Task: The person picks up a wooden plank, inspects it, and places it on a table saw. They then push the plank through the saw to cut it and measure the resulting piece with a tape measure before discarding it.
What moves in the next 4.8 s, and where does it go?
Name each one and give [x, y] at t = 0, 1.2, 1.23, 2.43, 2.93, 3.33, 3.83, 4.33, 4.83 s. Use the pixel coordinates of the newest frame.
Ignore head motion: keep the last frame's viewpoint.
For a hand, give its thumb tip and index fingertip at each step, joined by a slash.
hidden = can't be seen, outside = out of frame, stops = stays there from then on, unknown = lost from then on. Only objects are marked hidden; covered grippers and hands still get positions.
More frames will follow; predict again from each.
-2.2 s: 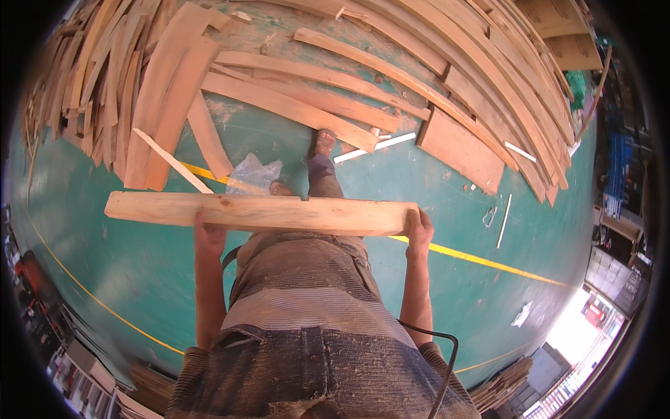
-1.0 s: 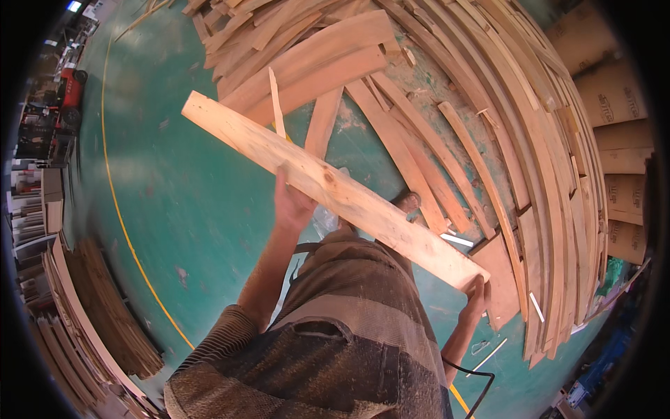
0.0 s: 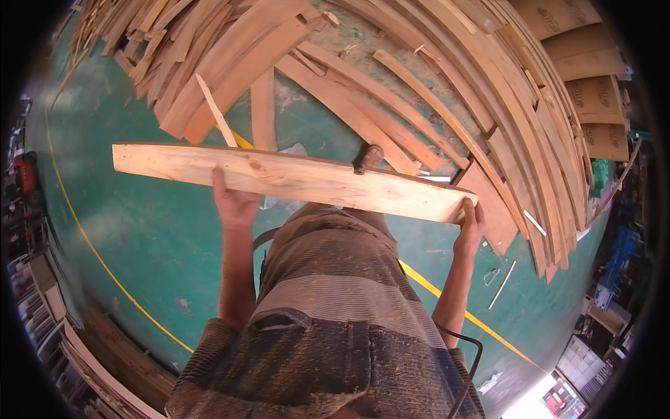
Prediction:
pale knotted wooden plank: [293, 178] [272, 191] [273, 191] [283, 197] [283, 203] [288, 207] [315, 180] [333, 122] [308, 47]
left hand: [216, 170]/[236, 153] [199, 153]/[197, 149] [198, 155]/[197, 149] [188, 169]/[194, 158] [196, 171]/[196, 168] [202, 177]/[206, 174] [229, 154]/[235, 146] [245, 126]/[254, 116] [227, 77]/[243, 78]
right hand: [471, 201]/[465, 196] [471, 199]/[464, 193] [471, 199]/[464, 193] [464, 193]/[456, 191] [465, 195]/[458, 192] [464, 203]/[458, 199] [475, 187]/[468, 184] [491, 120]/[484, 121] [462, 35]/[461, 42]

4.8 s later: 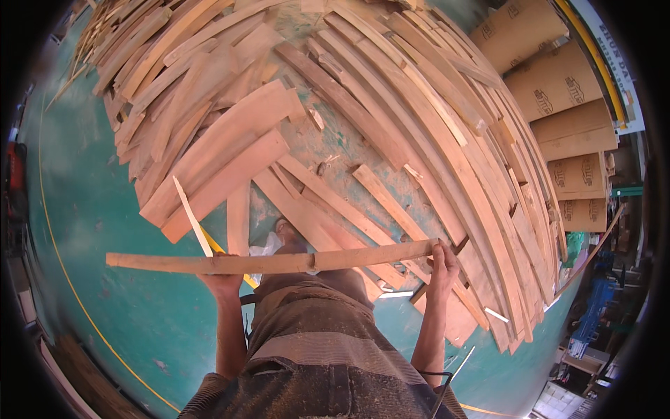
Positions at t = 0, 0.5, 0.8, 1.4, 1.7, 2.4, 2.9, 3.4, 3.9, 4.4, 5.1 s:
pale knotted wooden plank: [274, 263] [252, 198] [281, 136] [324, 30] [313, 13] outside outside outside outside outside outside
left hand: [199, 260]/[214, 262] [175, 199]/[192, 191] [205, 149]/[226, 141] [259, 37]/[273, 38] [254, 33]/[268, 34] outside outside outside outside outside outside
right hand: [438, 247]/[437, 241] [421, 193]/[420, 193] [427, 123]/[425, 131] [433, 28]/[434, 41] outside/[414, 10] outside outside outside outside outside outside

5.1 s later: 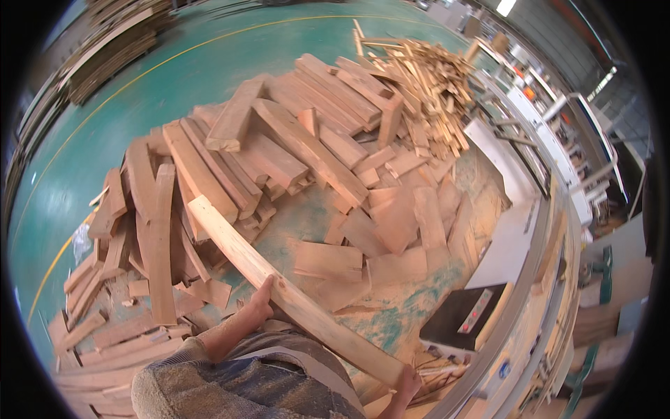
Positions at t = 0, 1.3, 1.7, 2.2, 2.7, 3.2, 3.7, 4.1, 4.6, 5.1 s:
pale knotted wooden plank: [291, 299] [278, 259] [286, 268] [281, 265] [284, 260] [281, 265] stops
left hand: [270, 276]/[277, 282] [254, 226]/[258, 237] [264, 238]/[269, 246] [269, 239]/[272, 245] [276, 232]/[278, 238] [267, 236]/[270, 243] stops
right hand: [407, 367]/[406, 371] [396, 286]/[405, 295] [407, 301]/[414, 307] [395, 321]/[402, 331] [390, 331]/[394, 340] [394, 320]/[400, 329] [400, 309]/[408, 317] [400, 311]/[407, 319] [395, 325]/[402, 335] [392, 324]/[398, 333]

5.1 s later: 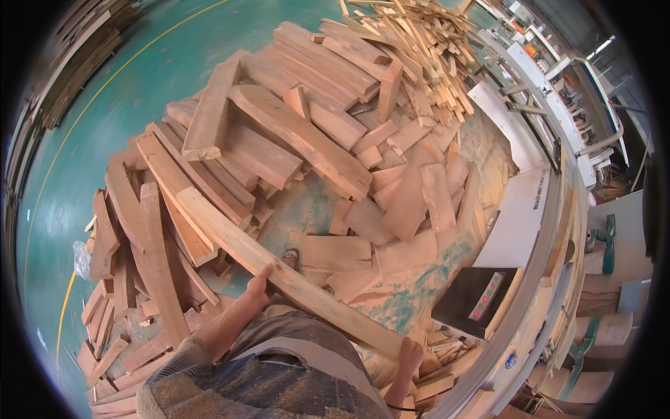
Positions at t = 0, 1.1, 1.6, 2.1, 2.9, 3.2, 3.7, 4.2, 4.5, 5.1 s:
pale knotted wooden plank: [287, 280] [278, 275] [287, 205] [385, 51] stops
left hand: [270, 265]/[274, 267] [268, 264]/[270, 268] [292, 198]/[290, 197] [357, 187]/[353, 189] unknown
right hand: [407, 338]/[412, 341] [388, 348]/[393, 353] [403, 291]/[401, 291] [408, 229]/[413, 229] [297, 361]/[297, 362] [294, 374]/[293, 373] [318, 396]/[315, 396] [319, 375]/[318, 374] [321, 377]/[324, 375] [395, 412]/[391, 409]

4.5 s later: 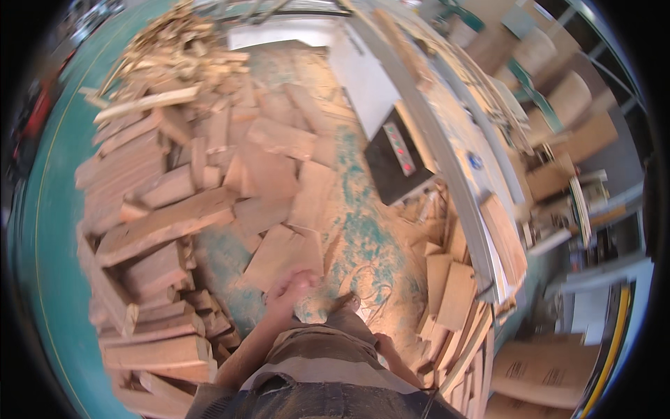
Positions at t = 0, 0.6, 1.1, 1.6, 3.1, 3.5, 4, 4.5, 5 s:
brown notched wooden plank: [403, 47] [403, 47] [403, 47] [403, 47] [411, 74] [407, 87] [425, 104] [428, 126] [431, 150]
silver sliding saw table: [442, 105] [442, 105] [442, 105] [440, 119] [427, 131] [426, 137] [431, 135] [440, 138] [450, 149]
left hand: [303, 283]/[307, 269] [374, 265]/[372, 264] [423, 228]/[419, 227] [412, 135]/[404, 133] [420, 100]/[411, 99] [414, 117]/[406, 114] [441, 150]/[430, 148] [424, 144]/[417, 145] [413, 142]/[407, 143]
right hand: [371, 341]/[371, 337] [449, 295]/[444, 295] [483, 277]/[466, 277] [488, 281]/[480, 273] [473, 285]/[468, 288] [462, 272]/[458, 274] [456, 211]/[452, 213] [469, 205]/[465, 215] [488, 238]/[483, 249]

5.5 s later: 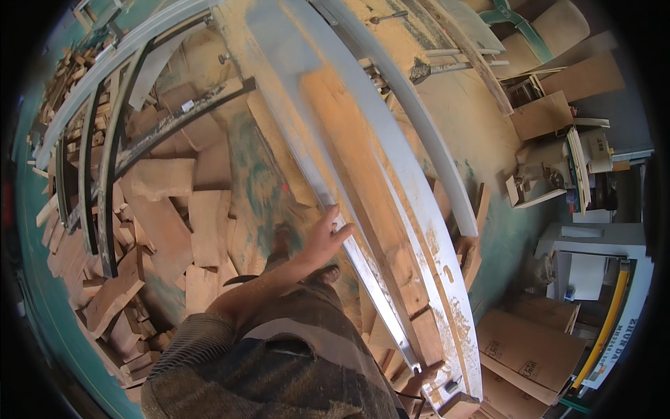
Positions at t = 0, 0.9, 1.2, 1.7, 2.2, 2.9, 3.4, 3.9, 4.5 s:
brown notched wooden plank: [375, 204] [389, 231] [406, 184] [418, 102] [438, 103] [440, 123] [429, 138] [435, 158] [454, 138]
silver sliding saw table: [398, 209] [359, 180] stops
left hand: [352, 227]/[339, 207] [396, 247]/[385, 219] [398, 176]/[382, 154] [387, 100]/[371, 89] [385, 94]/[373, 84] [353, 77]/[351, 70] [342, 57]/[340, 57] [363, 55]/[361, 51] [359, 76]/[360, 70]
right hand: [440, 363]/[436, 361] [449, 354]/[438, 354] [456, 329]/[446, 327] [466, 247]/[455, 252] [458, 250]/[447, 260] [446, 244]/[438, 256] [432, 233]/[438, 246] [440, 221]/[439, 236] [433, 240]/[430, 244]

